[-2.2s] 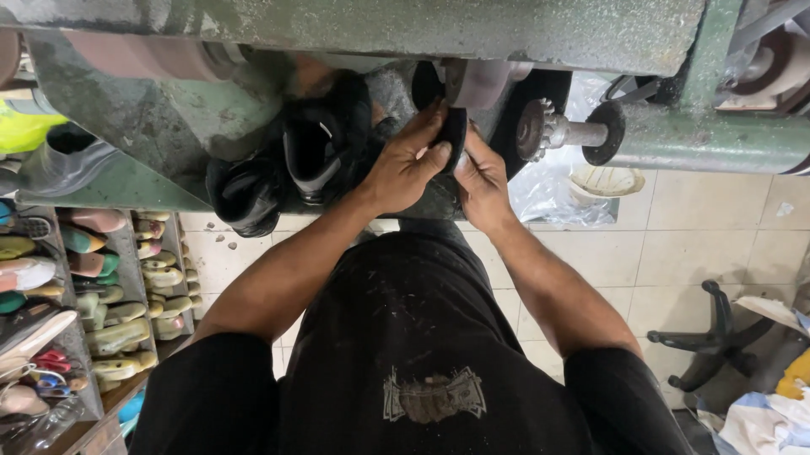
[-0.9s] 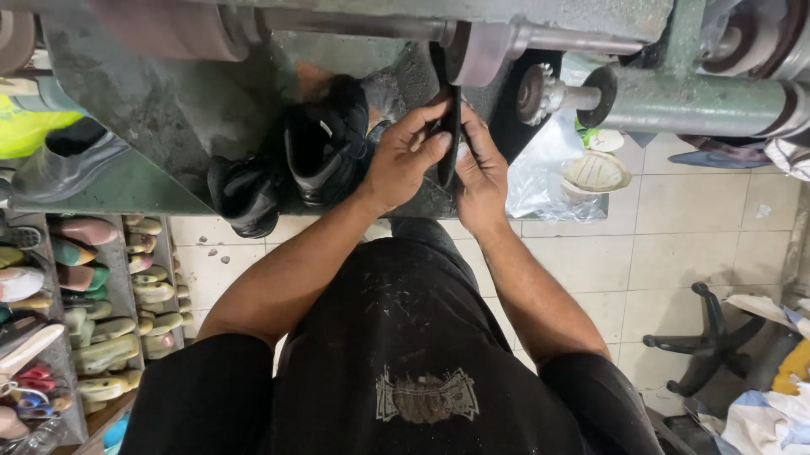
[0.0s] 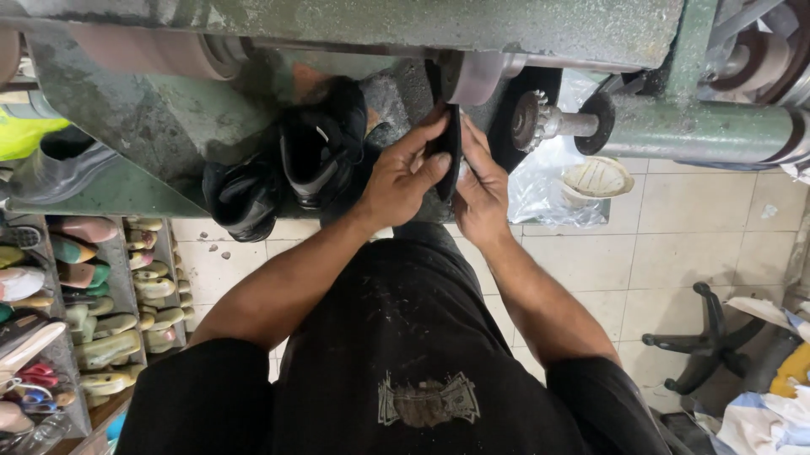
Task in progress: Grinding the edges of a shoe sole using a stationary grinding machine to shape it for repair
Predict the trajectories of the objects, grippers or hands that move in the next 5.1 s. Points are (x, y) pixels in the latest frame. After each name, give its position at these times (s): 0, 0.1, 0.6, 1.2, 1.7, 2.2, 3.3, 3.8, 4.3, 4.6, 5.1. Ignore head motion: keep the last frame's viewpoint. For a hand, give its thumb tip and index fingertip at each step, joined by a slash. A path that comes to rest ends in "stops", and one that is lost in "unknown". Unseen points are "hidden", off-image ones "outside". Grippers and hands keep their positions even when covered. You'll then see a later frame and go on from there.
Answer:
black rubber shoe sole: (451, 126) (449, 122) (448, 131) (411, 157) (440, 143) (449, 120) (378, 205) (358, 218) (438, 146) (445, 129) (442, 138)
left hand: (446, 159)/(447, 117) (443, 147)/(444, 108) (444, 166)/(445, 120) (469, 232)/(455, 182) (442, 201)/(442, 150) (447, 150)/(451, 109) (319, 213)/(326, 214) (305, 235)/(310, 233) (425, 182)/(436, 142) (438, 157)/(441, 114) (435, 183)/(437, 130)
right hand: (457, 167)/(459, 122) (455, 154)/(456, 112) (453, 174)/(455, 126) (483, 213)/(474, 176) (467, 193)/(459, 154) (456, 155)/(458, 118) (327, 269)/(335, 224) (321, 276)/(323, 236) (430, 194)/(446, 148) (443, 165)/(453, 122) (438, 188)/(449, 138)

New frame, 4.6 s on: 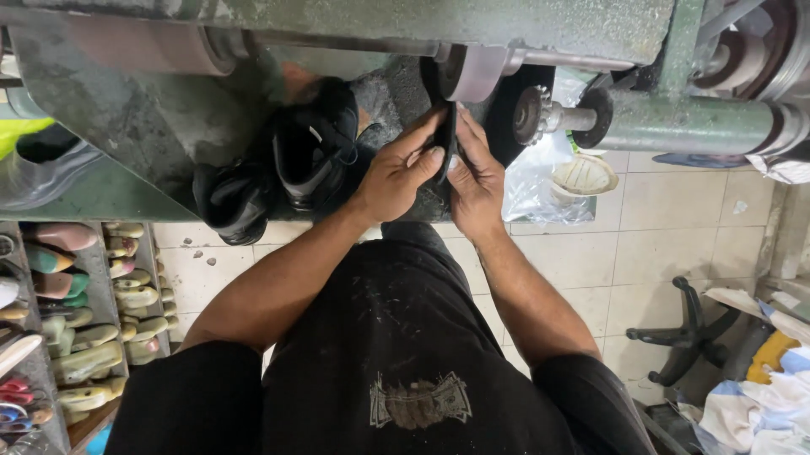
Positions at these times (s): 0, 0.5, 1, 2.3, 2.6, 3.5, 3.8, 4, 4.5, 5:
black rubber shoe sole: (449, 123) (449, 130) (449, 122) (422, 140) (430, 130) (449, 115) (449, 115) (444, 108) (448, 115) (443, 109)
left hand: (443, 150)/(445, 108) (442, 175)/(443, 123) (444, 174)/(446, 124) (377, 155)/(394, 152) (415, 146)/(429, 124) (443, 136)/(442, 104) (445, 132)/(444, 101) (441, 116)/(443, 90) (442, 136)/(442, 102) (439, 124)/(439, 96)
right hand: (448, 158)/(457, 116) (446, 179)/(456, 131) (446, 171)/(454, 121) (383, 195)/(402, 155) (423, 171)/(434, 136) (450, 154)/(448, 114) (448, 149)/(447, 111) (448, 138)/(448, 104) (449, 154)/(448, 115) (446, 144)/(445, 107)

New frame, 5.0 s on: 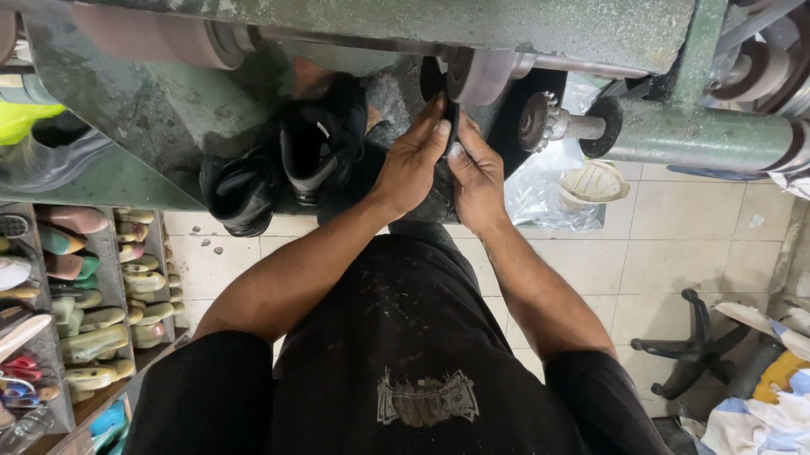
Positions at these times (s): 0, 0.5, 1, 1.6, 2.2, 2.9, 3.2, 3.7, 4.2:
black rubber shoe sole: (449, 111) (454, 120) (436, 153) (444, 129) (455, 115) (459, 125) (454, 129) (450, 114) (457, 123)
left hand: (445, 127)/(447, 97) (443, 149)/(446, 111) (382, 165)/(407, 130) (424, 165)/(440, 127) (447, 137)/(452, 101) (451, 170)/(453, 125) (448, 180)/(453, 132) (444, 141)/(448, 102) (451, 160)/(455, 111)
right hand: (451, 147)/(451, 109) (450, 172)/(455, 126) (397, 207)/(412, 167) (428, 192)/(450, 144) (447, 164)/(459, 114) (455, 192)/(466, 140) (451, 202)/(466, 145) (446, 165)/(458, 116) (448, 183)/(460, 128)

